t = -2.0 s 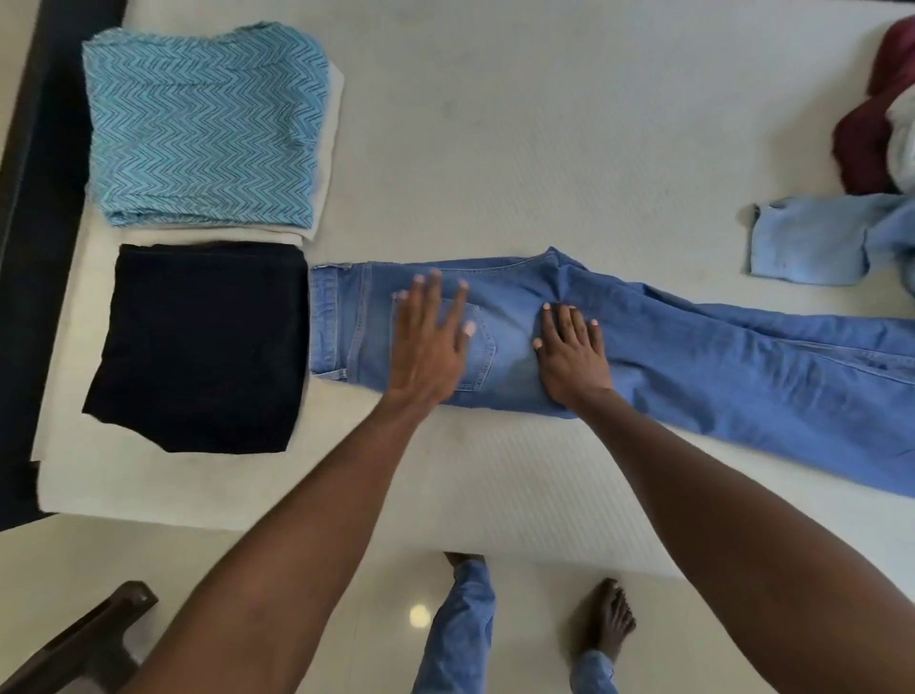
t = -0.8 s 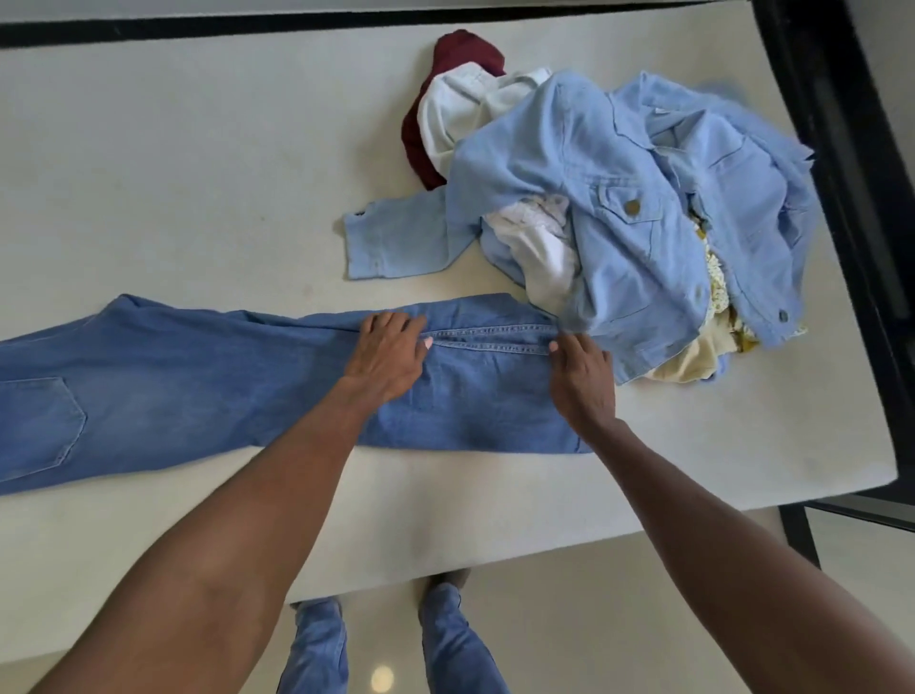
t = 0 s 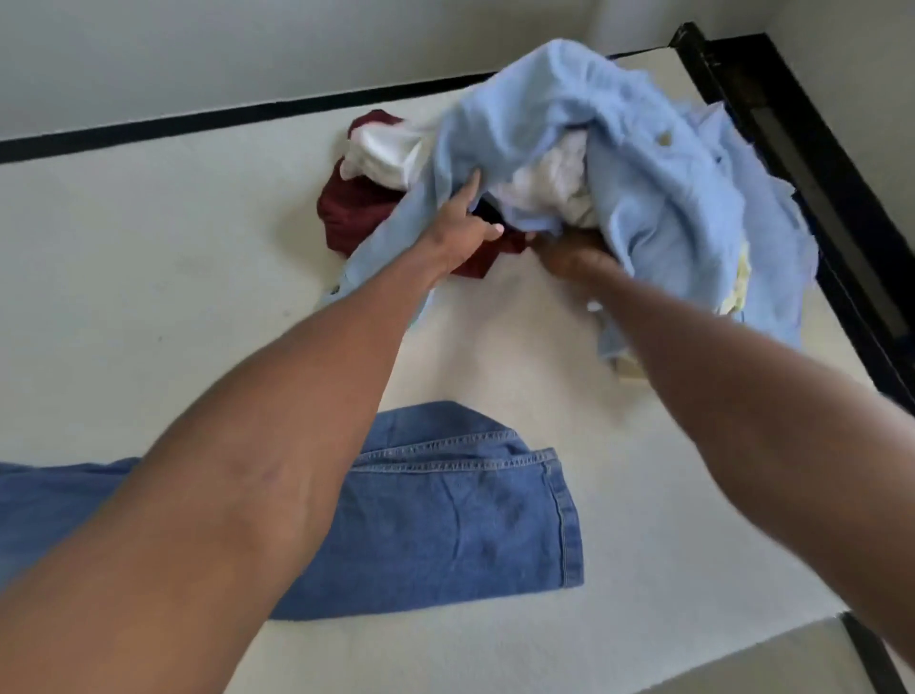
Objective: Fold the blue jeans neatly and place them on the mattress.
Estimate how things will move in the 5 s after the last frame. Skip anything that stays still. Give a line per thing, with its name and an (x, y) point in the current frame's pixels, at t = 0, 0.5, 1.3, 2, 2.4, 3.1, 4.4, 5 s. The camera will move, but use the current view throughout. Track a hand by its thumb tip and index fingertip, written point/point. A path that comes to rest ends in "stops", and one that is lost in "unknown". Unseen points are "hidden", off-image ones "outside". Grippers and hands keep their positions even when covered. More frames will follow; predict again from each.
blue jeans: (357, 537) (357, 537) (114, 573) (99, 576) (121, 575) (128, 549) (142, 531) (126, 542)
light blue denim jacket: (629, 172) (631, 197) stops
left hand: (499, 235)/(477, 184) (466, 370)/(435, 393) (433, 530)/(433, 528) (459, 474)/(434, 502) (499, 479)/(453, 488) (489, 377)/(471, 375) (459, 462)/(394, 404) (353, 406)/(402, 419)
right hand: (534, 237)/(551, 235) (509, 349)/(512, 334) (517, 458)/(528, 413) (562, 405)/(553, 397) (545, 402)/(539, 395) (520, 415)/(532, 395) (498, 398)/(561, 366) (420, 454)/(441, 416)

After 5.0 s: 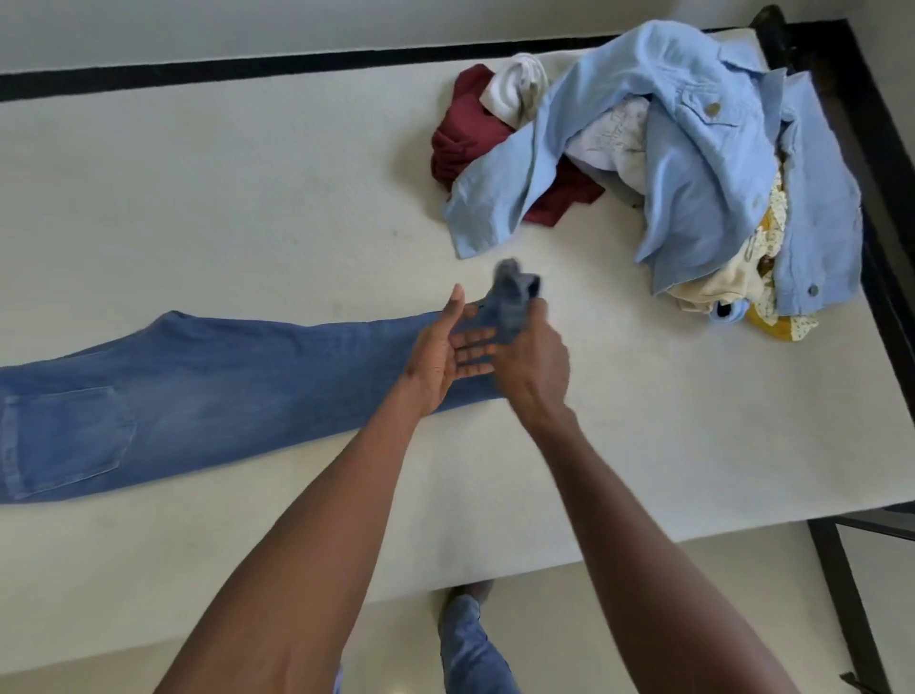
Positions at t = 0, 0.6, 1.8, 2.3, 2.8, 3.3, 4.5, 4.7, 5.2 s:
blue jeans: (272, 389) (177, 404) (154, 409) (155, 396) (157, 391) (160, 393) (179, 400) (101, 420) (113, 412)
left hand: (466, 291)/(490, 315) (197, 370)/(204, 371) (224, 353)/(216, 329) (385, 325)/(373, 326) (386, 335)/(382, 332) (374, 319)/(376, 326) (273, 370)/(261, 353) (114, 340)/(195, 368) (25, 409)/(32, 418)
right hand: (506, 338)/(523, 314) (356, 383)/(363, 355) (403, 352)/(404, 368) (379, 400)/(387, 407) (371, 405)/(378, 410) (388, 439)/(390, 441) (351, 376)/(361, 381) (146, 388)/(163, 395) (77, 423)/(122, 381)

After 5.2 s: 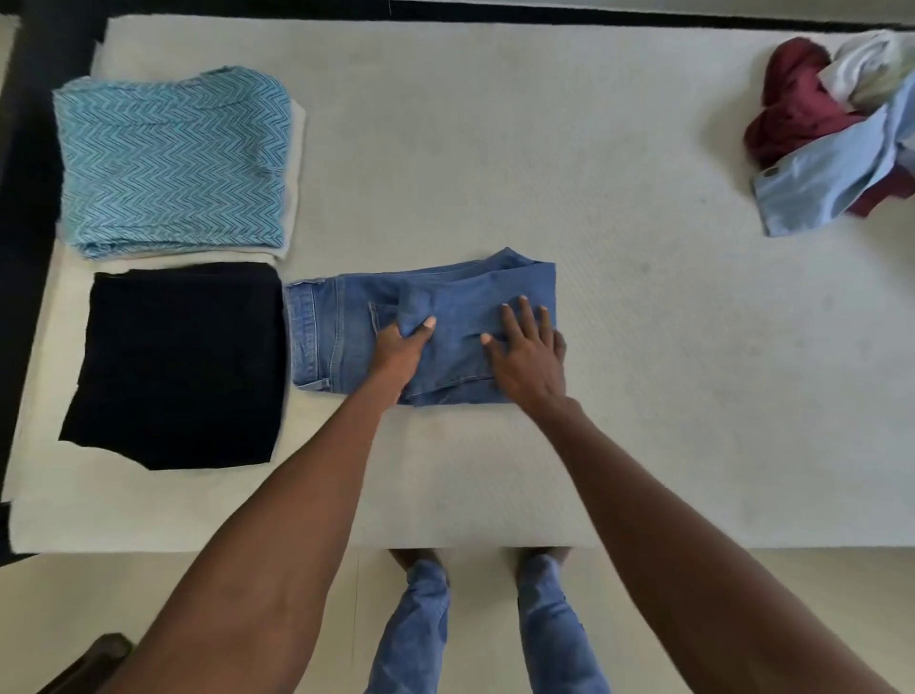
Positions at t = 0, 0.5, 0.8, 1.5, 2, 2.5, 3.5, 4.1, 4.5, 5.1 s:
blue jeans: (429, 332) (434, 331) (431, 325) (438, 319) (445, 324) (423, 330) (344, 327) (278, 352) (160, 361) (164, 374)
left hand: (434, 315)/(431, 324) (428, 310)/(404, 321) (453, 322)/(443, 324) (475, 317)/(444, 330) (461, 335)/(449, 311) (408, 291)/(418, 308) (319, 314)/(286, 321) (229, 374)/(234, 334) (104, 369)/(51, 310) (168, 412)/(137, 313)
right hand: (488, 334)/(507, 304) (492, 346)/(510, 309) (535, 335)/(548, 321) (512, 339)/(515, 301) (539, 350)/(576, 328) (479, 314)/(490, 324) (385, 299)/(427, 305) (292, 365)/(317, 345) (195, 374)/(256, 337) (169, 415)/(195, 316)

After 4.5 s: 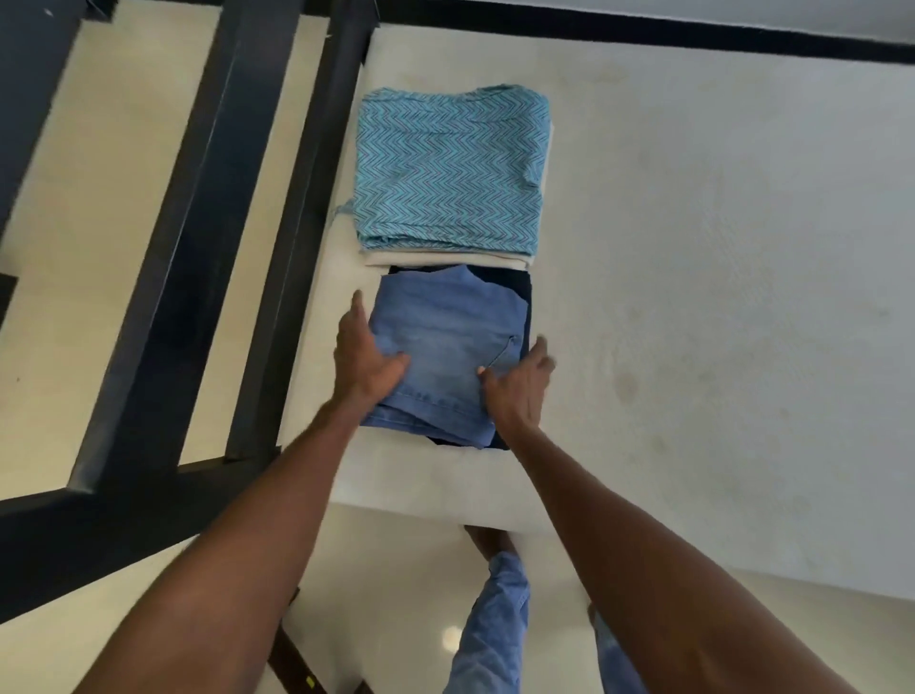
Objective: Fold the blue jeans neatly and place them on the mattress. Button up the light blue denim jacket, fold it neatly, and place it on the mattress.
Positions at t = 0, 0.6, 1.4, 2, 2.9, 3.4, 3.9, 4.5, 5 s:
left hand: (409, 354)/(365, 296) (439, 397)/(409, 304) outside outside outside outside outside outside unknown
right hand: (481, 367)/(527, 340) (436, 399)/(454, 312) outside outside outside outside outside unknown

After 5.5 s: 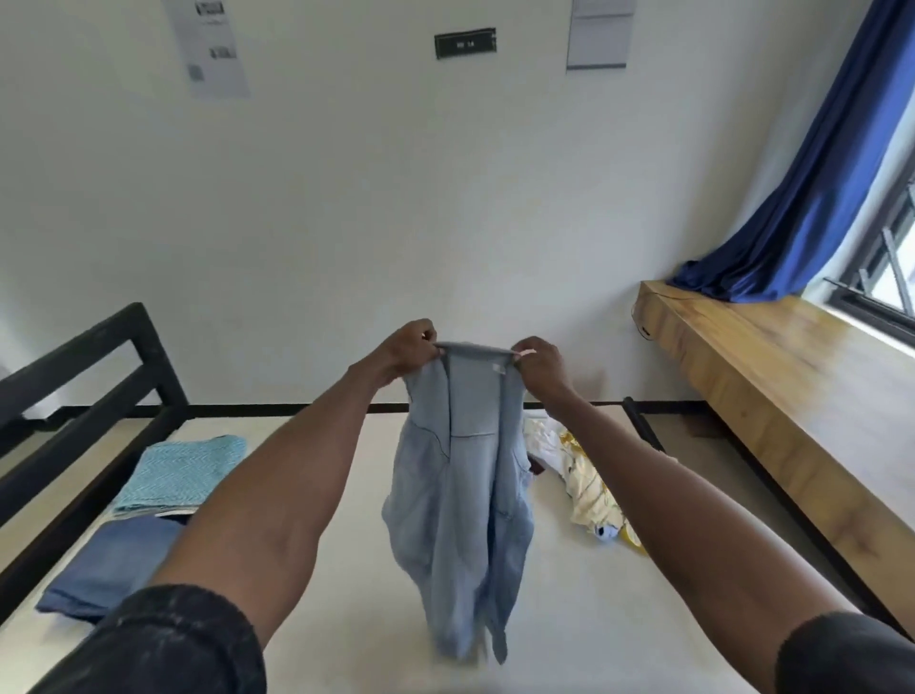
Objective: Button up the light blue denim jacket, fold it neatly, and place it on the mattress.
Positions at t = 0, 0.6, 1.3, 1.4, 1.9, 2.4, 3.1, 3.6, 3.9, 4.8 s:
light blue denim jacket: (460, 486) (397, 472) (317, 512) (323, 510) (342, 497) (327, 523) (320, 532) (300, 610) (309, 638) (370, 609)
left hand: (436, 352)/(430, 347) (338, 333)/(330, 329) (243, 436)/(281, 441) (243, 447)/(271, 450) (258, 450)/(266, 444) (241, 459)/(245, 460) (243, 473)/(231, 473) (197, 578)/(186, 575) (245, 533)/(227, 541) (326, 581)/(326, 576)
right hand: (521, 361)/(510, 357) (482, 384)/(477, 372) (403, 410)/(405, 415) (403, 412)/(404, 415) (388, 436)/(394, 437) (389, 456)/(381, 454) (369, 458)/(363, 455) (359, 541)/(381, 544) (363, 507)/(375, 519) (373, 568)/(376, 563)

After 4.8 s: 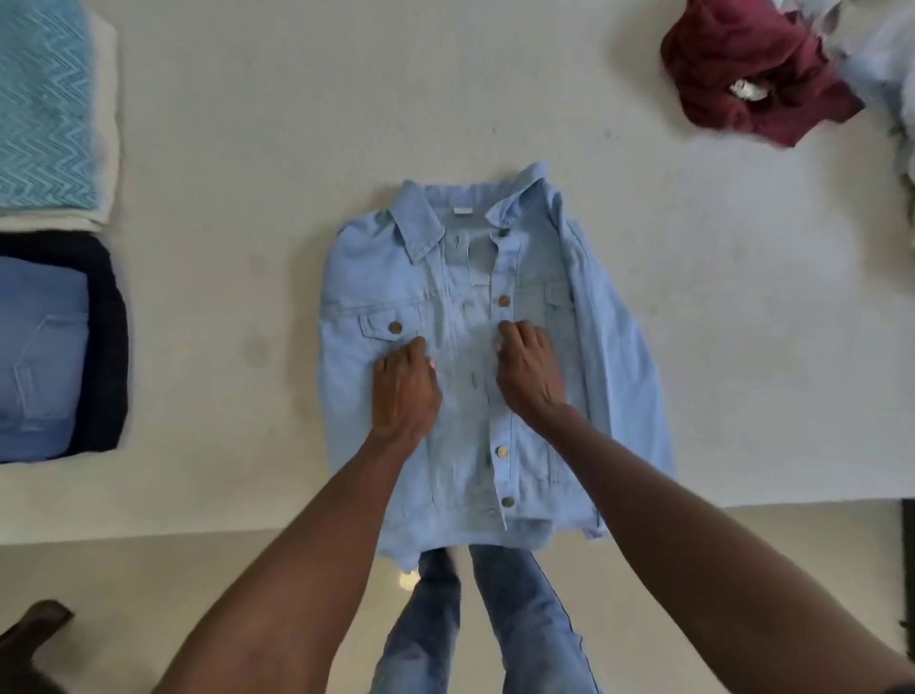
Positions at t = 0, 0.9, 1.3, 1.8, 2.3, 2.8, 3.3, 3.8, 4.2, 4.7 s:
light blue denim jacket: (479, 365) (486, 383) (490, 390) (495, 399) (492, 400) (492, 407) (495, 408) (494, 406) (496, 408) (494, 400)
left hand: (422, 369)/(419, 358) (509, 506)/(477, 510) (500, 549)/(482, 529) (483, 525)/(483, 536) (489, 519)/(489, 509) (484, 524)/(496, 527) (495, 524)/(489, 525) (497, 523)/(493, 522) (500, 524)/(501, 522) (492, 518)/(496, 526)
right hand: (509, 350)/(508, 334) (510, 510)/(511, 521) (524, 525)/(510, 529) (509, 528)/(503, 531) (507, 526)/(499, 532) (513, 535)/(498, 543) (511, 527)/(500, 536) (519, 528)/(498, 522) (517, 524)/(524, 524) (518, 524)/(516, 519)

